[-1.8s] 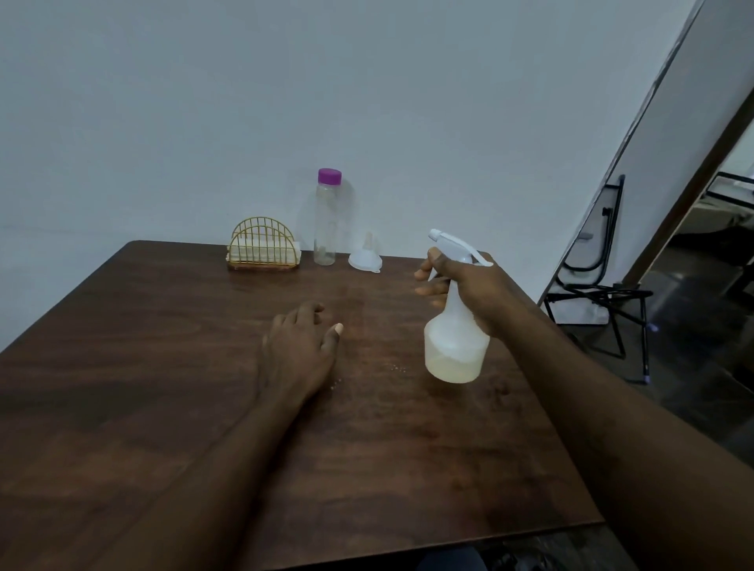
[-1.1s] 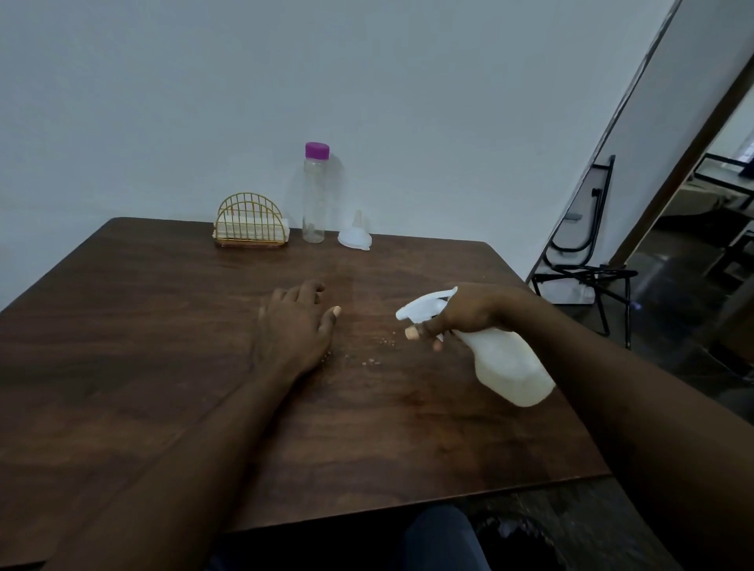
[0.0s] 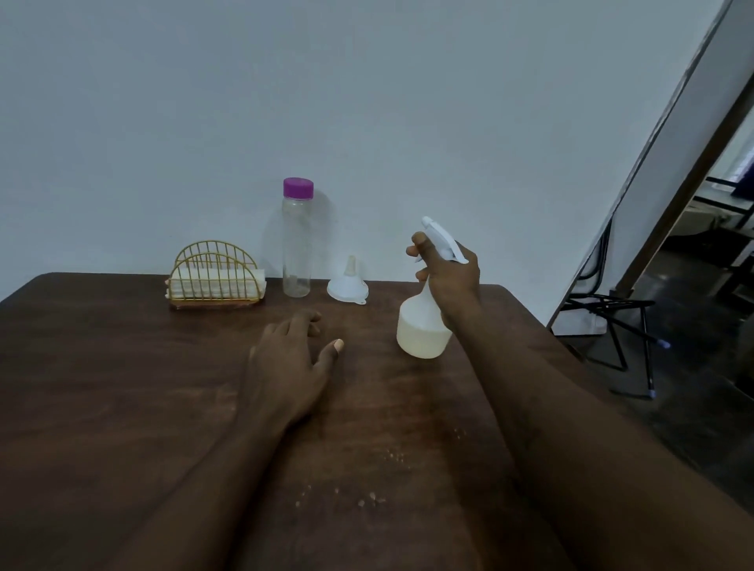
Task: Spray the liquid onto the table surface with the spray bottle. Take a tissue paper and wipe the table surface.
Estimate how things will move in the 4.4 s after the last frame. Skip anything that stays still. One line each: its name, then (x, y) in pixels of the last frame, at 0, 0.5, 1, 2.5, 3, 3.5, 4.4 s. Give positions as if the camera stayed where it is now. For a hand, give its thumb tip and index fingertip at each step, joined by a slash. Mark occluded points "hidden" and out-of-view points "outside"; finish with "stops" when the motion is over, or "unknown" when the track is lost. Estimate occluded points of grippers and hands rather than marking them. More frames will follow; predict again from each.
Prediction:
white spray bottle: (429, 301) (410, 267) (406, 260) stops
gold wire tissue holder with tissues: (216, 278) (216, 278) (216, 278) (213, 276) (209, 293) (174, 373) (131, 463)
left hand: (339, 338)/(319, 315) (342, 335)/(319, 308) (341, 332)/(317, 305) (217, 318)/(194, 296) (176, 296)/(145, 272) (81, 336)/(113, 370) outside/(29, 490)
right hand: (418, 229)/(419, 230) (390, 228)/(400, 233) (382, 244)/(402, 247) (249, 286)/(241, 274) (233, 301)/(236, 303) (197, 384)/(200, 387) (201, 424)/(200, 434)

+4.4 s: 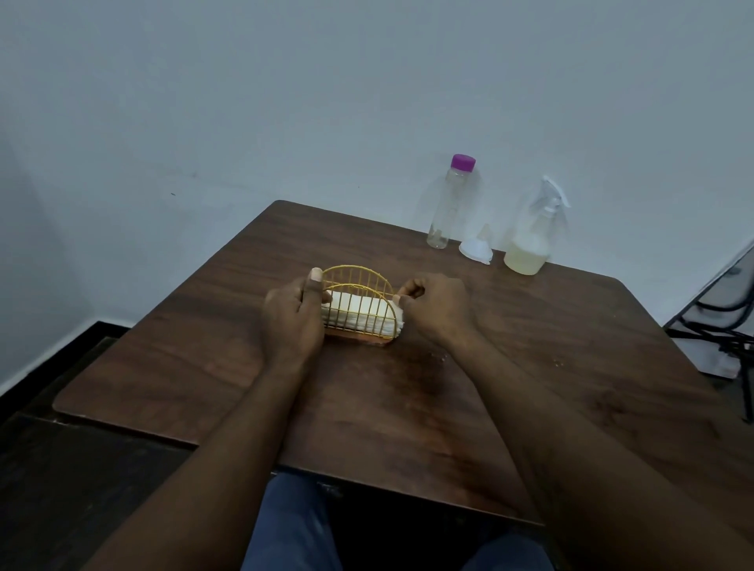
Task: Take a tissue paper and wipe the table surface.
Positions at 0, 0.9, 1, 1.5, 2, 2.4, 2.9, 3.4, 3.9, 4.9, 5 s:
folded white tissue paper: hidden (376, 305) (381, 307) (387, 308) (440, 313) (518, 338) (539, 355) (487, 438) (479, 448) (456, 404) (453, 392)
left hand: (310, 265)/(327, 297) (333, 272)/(328, 299) (338, 276)/(329, 299) (338, 276)/(331, 299) (338, 277)/(326, 289) (435, 329)/(441, 301) (502, 347)/(507, 332) (439, 441)/(459, 416) (473, 471)/(445, 445) (452, 425)/(425, 397) (445, 407)/(425, 380)
right hand: (396, 297)/(397, 301) (398, 308)/(407, 300) (404, 308)/(410, 305) (406, 311)/(423, 317) (465, 311)/(470, 307) (533, 328)/(526, 321) (591, 359)/(583, 351) (526, 470)/(526, 438) (529, 487)/(518, 478) (433, 479)/(442, 402) (429, 458)/(441, 387)

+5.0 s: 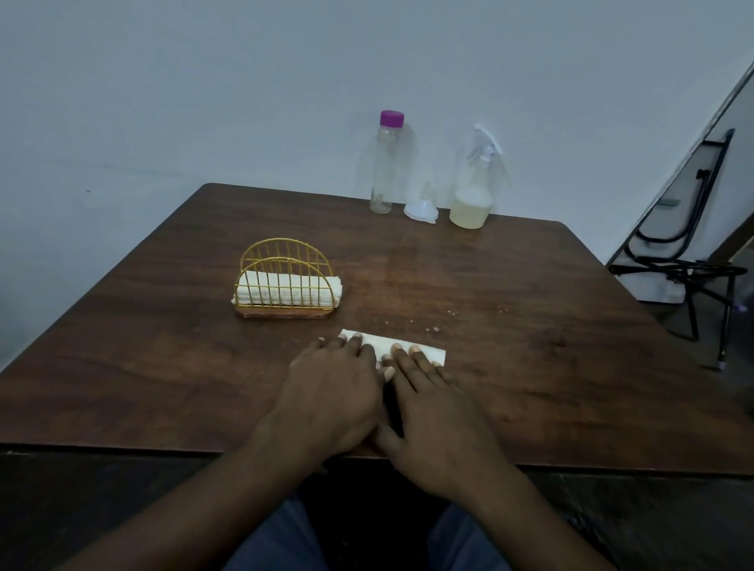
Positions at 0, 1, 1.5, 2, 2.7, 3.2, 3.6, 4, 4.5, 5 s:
gold wire tissue holder with tissues: (286, 281) (272, 267) (305, 261) (311, 246) (323, 214) stops
folded white tissue paper: (392, 351) (383, 319) (382, 321) (382, 304) (385, 250) (420, 251) (479, 253) (534, 262) (547, 273) (580, 321)
left hand: (385, 367)/(368, 344) (303, 300)/(296, 287) (286, 272)/(267, 223) (318, 267)/(307, 205) (324, 226)/(315, 177) (413, 237)/(401, 249) (490, 252)/(465, 257) (555, 268)/(521, 262) (584, 286)/(536, 275) (635, 354)/(570, 325)
right hand: (368, 418)/(382, 349) (326, 348)/(353, 306) (321, 352)/(349, 306) (321, 328)/(352, 293) (328, 257)/(356, 243) (386, 269)/(384, 250) (451, 276)/(448, 253) (511, 282)/(508, 259) (538, 294)/(545, 268) (571, 350)/(580, 312)

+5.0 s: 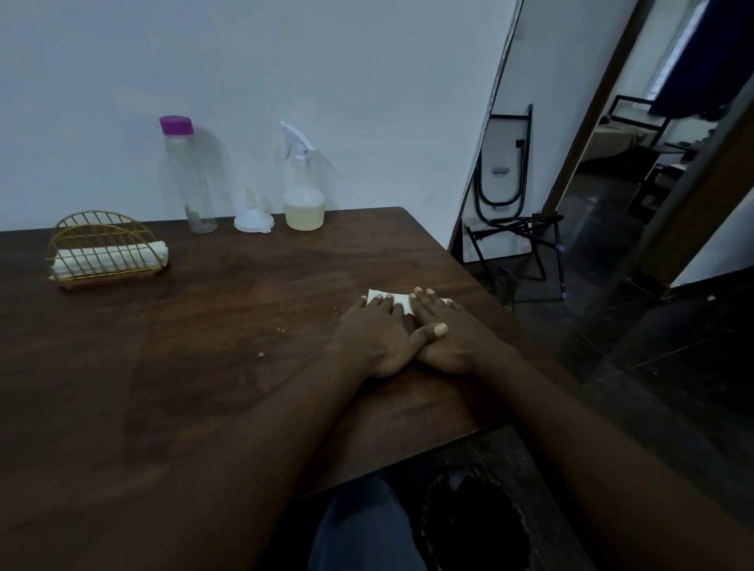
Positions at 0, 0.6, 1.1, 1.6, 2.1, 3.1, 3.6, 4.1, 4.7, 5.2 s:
folded white tissue paper: (406, 304) (427, 388) (290, 432) (119, 478) (132, 428) (148, 291) (162, 290) (283, 280) (368, 280) (324, 293)
left hand: (442, 328)/(403, 309) (478, 466)/(413, 381) (304, 516)/(280, 417) (119, 545)/(95, 491) (146, 467)/(133, 410) (157, 289)/(146, 285) (174, 291)/(160, 303) (302, 275)/(276, 299) (393, 288)/(362, 284) (344, 304)/(311, 302)
right hand: (406, 334)/(412, 293) (430, 442)/(436, 364) (291, 496)/(309, 394) (95, 556)/(144, 426) (116, 501)/(144, 397) (142, 330)/(156, 276) (157, 326)/(162, 279) (276, 319)/(288, 269) (357, 306)/(373, 271) (307, 331)/(331, 282)

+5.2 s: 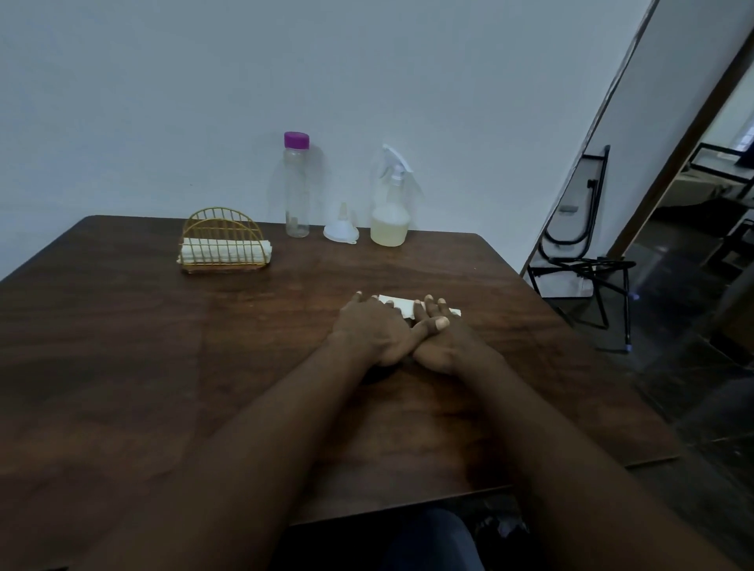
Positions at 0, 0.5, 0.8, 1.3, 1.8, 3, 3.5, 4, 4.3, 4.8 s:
folded white tissue paper: (415, 308) (309, 310) (255, 314) (322, 326) (474, 342) (460, 350) (464, 349) (400, 353) (342, 369) (493, 385)
left hand: (446, 321)/(398, 315) (330, 321)/(296, 314) (272, 321)/(232, 327) (342, 344)/(302, 316) (507, 368)/(463, 346) (350, 343)/(344, 328) (304, 320)/(304, 317) (301, 316)/(301, 320) (300, 314)/(292, 336) (305, 317)/(294, 338)
right hand: (393, 342)/(417, 299) (297, 336)/(317, 297) (232, 348)/(261, 297) (310, 359)/(321, 311) (457, 385)/(469, 331) (440, 362)/(468, 348) (418, 366)/(448, 330) (347, 382)/(385, 332) (274, 430)/(314, 353) (444, 409)/(465, 360)

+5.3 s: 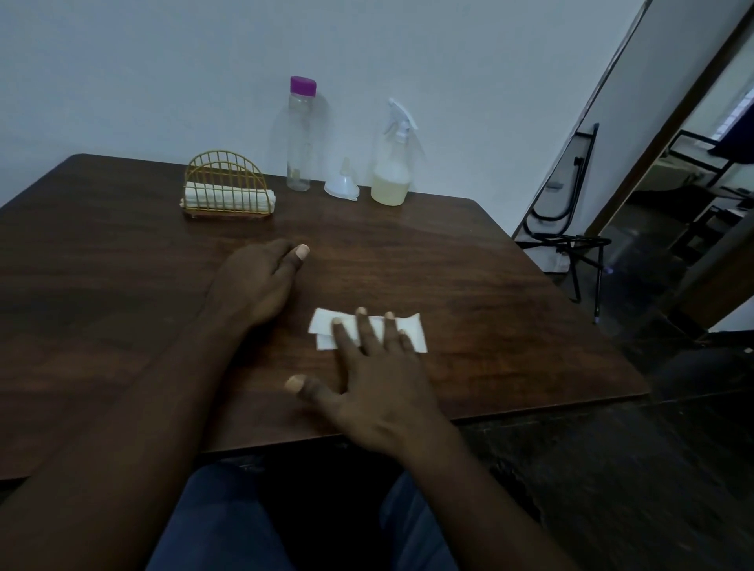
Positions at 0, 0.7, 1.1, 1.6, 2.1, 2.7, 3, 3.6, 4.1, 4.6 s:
folded white tissue paper: (368, 331) (469, 273) (405, 234) (480, 252) (514, 368) (268, 318) (258, 260) (292, 369) (411, 360) (442, 391)
left hand: (302, 244)/(300, 263) (328, 250)/(318, 273) (323, 245)/(320, 261) (333, 250)/(330, 259) (324, 244)/(317, 272) (199, 218)/(231, 238) (100, 208)/(171, 224) (221, 235)/(253, 259) (377, 378)/(368, 367) (413, 457)/(414, 395)
right hand: (293, 379)/(337, 315) (426, 274)/(447, 261) (357, 236)/(381, 229) (441, 247)/(451, 246) (474, 399)/(480, 347) (184, 350)/(230, 305) (209, 269)/(231, 253) (239, 417)/(253, 354) (376, 399)/(386, 334) (452, 462)/(459, 387)

